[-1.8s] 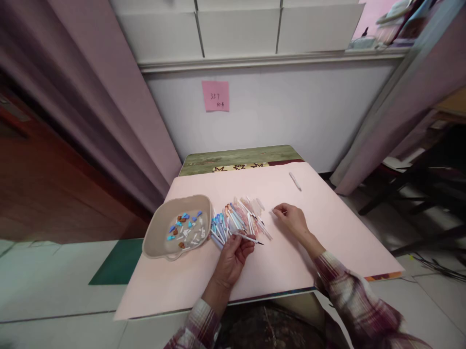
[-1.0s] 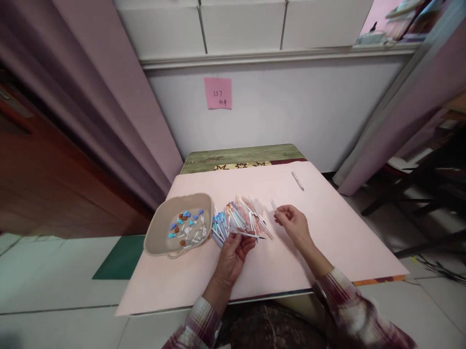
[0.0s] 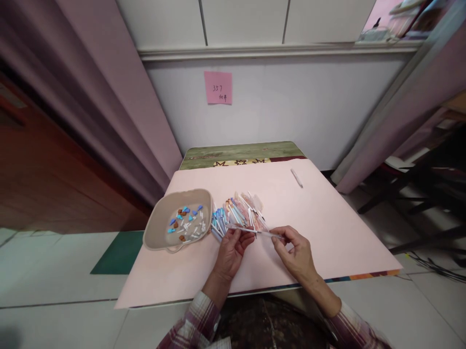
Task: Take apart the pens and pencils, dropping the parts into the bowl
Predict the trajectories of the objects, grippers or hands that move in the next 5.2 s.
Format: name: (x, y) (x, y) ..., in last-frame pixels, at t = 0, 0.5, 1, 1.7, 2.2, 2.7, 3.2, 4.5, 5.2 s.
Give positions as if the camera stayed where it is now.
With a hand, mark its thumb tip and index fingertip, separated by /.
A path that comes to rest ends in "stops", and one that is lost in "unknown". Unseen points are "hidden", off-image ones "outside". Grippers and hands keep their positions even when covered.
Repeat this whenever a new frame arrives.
white pen with pale lilac pattern: (246, 230) (247, 232) (250, 236) (250, 237) (251, 238) (250, 238) (249, 241) (255, 237) (292, 175)
translucent pen grip sleeve: (270, 235) (263, 237) (263, 241) (265, 243) (265, 246) (261, 246) (260, 248) (260, 250) hidden
left hand: (242, 230)/(242, 228) (245, 231)/(244, 230) (245, 233)/(245, 233) (246, 235)/(246, 234) (246, 235)/(247, 233) (245, 235)/(248, 234) (247, 237)/(249, 237) (252, 234)/(251, 235) (252, 231)/(253, 229)
right hand: (276, 239)/(272, 235) (269, 241)/(269, 237) (267, 246)/(270, 246) (265, 248)/(268, 242) (263, 250)/(267, 244) (260, 252)/(266, 245) (262, 252)/(265, 258) (264, 254)/(265, 255) (297, 182)/(297, 184)

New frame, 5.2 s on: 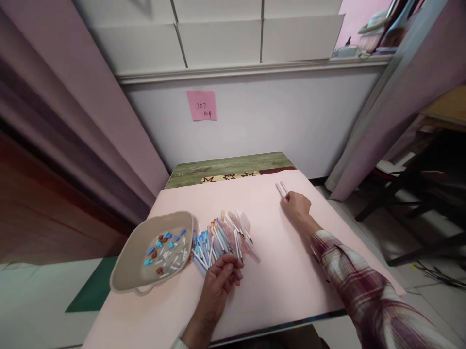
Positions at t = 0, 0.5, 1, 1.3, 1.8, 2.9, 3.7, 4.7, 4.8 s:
white pen with pink pattern: hidden hidden hidden hidden hidden hidden hidden (247, 221) (249, 240)
left hand: (234, 265)/(236, 261) (233, 265)/(237, 262) (227, 270)/(232, 288) (226, 270)/(229, 292) (229, 273)/(233, 274) (224, 267)/(229, 272) (231, 271)/(235, 265) (226, 267)/(232, 261) (225, 266)/(229, 261)
right hand: (286, 199)/(287, 200) (283, 197)/(287, 198) (240, 238)/(244, 245) (232, 248)/(237, 246) (239, 247)/(245, 261) (256, 242)/(257, 244) (253, 219)/(253, 222) (248, 210)/(248, 210) (245, 239)/(248, 237)

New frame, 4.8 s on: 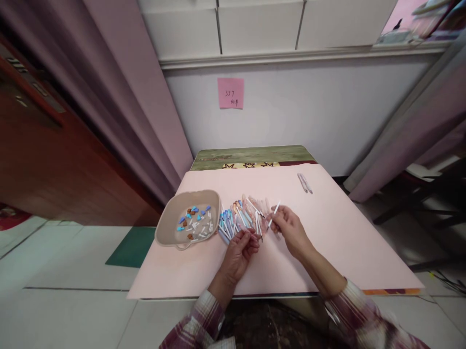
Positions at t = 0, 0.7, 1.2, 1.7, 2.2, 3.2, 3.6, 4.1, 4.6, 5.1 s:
white pen with pink pattern: (274, 214) (258, 245) (260, 245) (254, 239) (256, 239) (251, 233) (251, 234) (252, 234) (257, 239) (258, 239)
translucent pen grip sleeve: hidden hidden hidden hidden (275, 215) (277, 236) (279, 240) (275, 242) (271, 245) (271, 247)
right hand: (272, 212)/(272, 212) (266, 255)/(266, 259) (277, 231)/(273, 239) (278, 232)/(283, 235) (279, 213)/(280, 217) (286, 240)/(286, 240) (286, 245)/(286, 245) (278, 247)/(278, 243) (274, 249)/(274, 247) (268, 251)/(272, 240)

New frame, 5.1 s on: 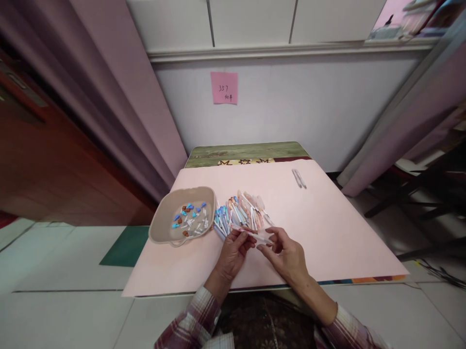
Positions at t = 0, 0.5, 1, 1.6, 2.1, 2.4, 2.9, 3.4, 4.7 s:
white pen with pink pattern: (252, 234) (253, 236) (251, 228) (250, 206) (249, 199) (248, 198) (266, 190) (293, 174) (291, 176)
translucent pen grip sleeve: (265, 241) (265, 244) (260, 236) (257, 216) (254, 205) (252, 204) hidden hidden hidden
left hand: (248, 233)/(249, 231) (249, 234)/(251, 232) (248, 226)/(247, 227) (250, 201)/(251, 204) (251, 196)/(252, 200) (250, 195)/(250, 199) (257, 196)/(255, 198) (252, 205)/(251, 208) (235, 216)/(235, 219)
right hand: (262, 244)/(266, 235) (262, 246)/(267, 245) (260, 239)/(266, 246) (254, 219)/(261, 221) (254, 206)/(258, 212) (253, 205)/(255, 209) (271, 195)/(274, 201) (294, 179)/(299, 181) (242, 199)/(245, 206)

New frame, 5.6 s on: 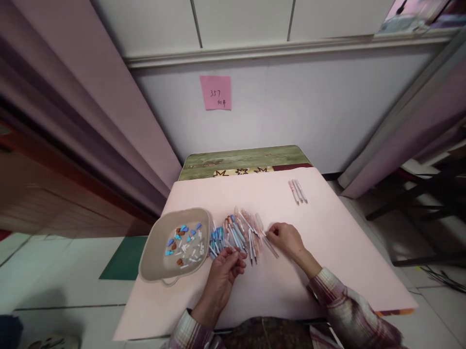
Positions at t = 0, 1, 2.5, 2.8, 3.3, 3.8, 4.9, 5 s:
white patterned pen: (258, 233) (258, 234) (239, 234) (240, 236) (237, 237) (236, 233) (245, 231) (246, 232)
translucent pen grip sleeve: hidden hidden hidden hidden (260, 220) (263, 214) (260, 239) (261, 241)
pale pink pen grip sleeve: hidden (266, 221) (274, 224) (272, 239) (275, 246) (275, 246) hidden hidden
left hand: (240, 253)/(238, 253) (236, 233)/(239, 234) (232, 232)/(234, 231) (234, 234)/(236, 233) (231, 235)/(232, 235) (230, 232)/(232, 231) (239, 225)/(239, 228) (241, 226)/(242, 229)
right hand: (270, 233)/(271, 237) (278, 249)/(273, 245) (277, 228)/(279, 233) (272, 236)/(277, 243) (268, 224)/(266, 226) (271, 222)/(269, 222) (267, 244)/(264, 241) (266, 244)/(263, 241)

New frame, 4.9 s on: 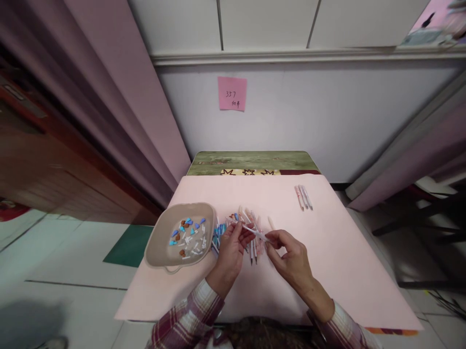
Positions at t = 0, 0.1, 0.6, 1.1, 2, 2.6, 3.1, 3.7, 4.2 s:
white patterned pen: (249, 229) (250, 230) (250, 229) (250, 228) (254, 230) (260, 228) (267, 227) (296, 193) (298, 194)
left hand: (244, 222)/(243, 225) (246, 223)/(246, 226) (248, 224)/(246, 227) (249, 224)/(248, 227) (253, 224)/(251, 227) (258, 223)/(257, 226) (267, 224)/(264, 227) (268, 236)/(264, 238) (243, 239)/(240, 241)
right hand: (270, 244)/(267, 240) (268, 243)/(266, 240) (268, 240)/(269, 240) (265, 240)/(267, 240) (265, 240)/(267, 240) (269, 240)/(270, 236) (272, 241)/(273, 240) (299, 202)/(302, 205) (279, 217)/(279, 222)

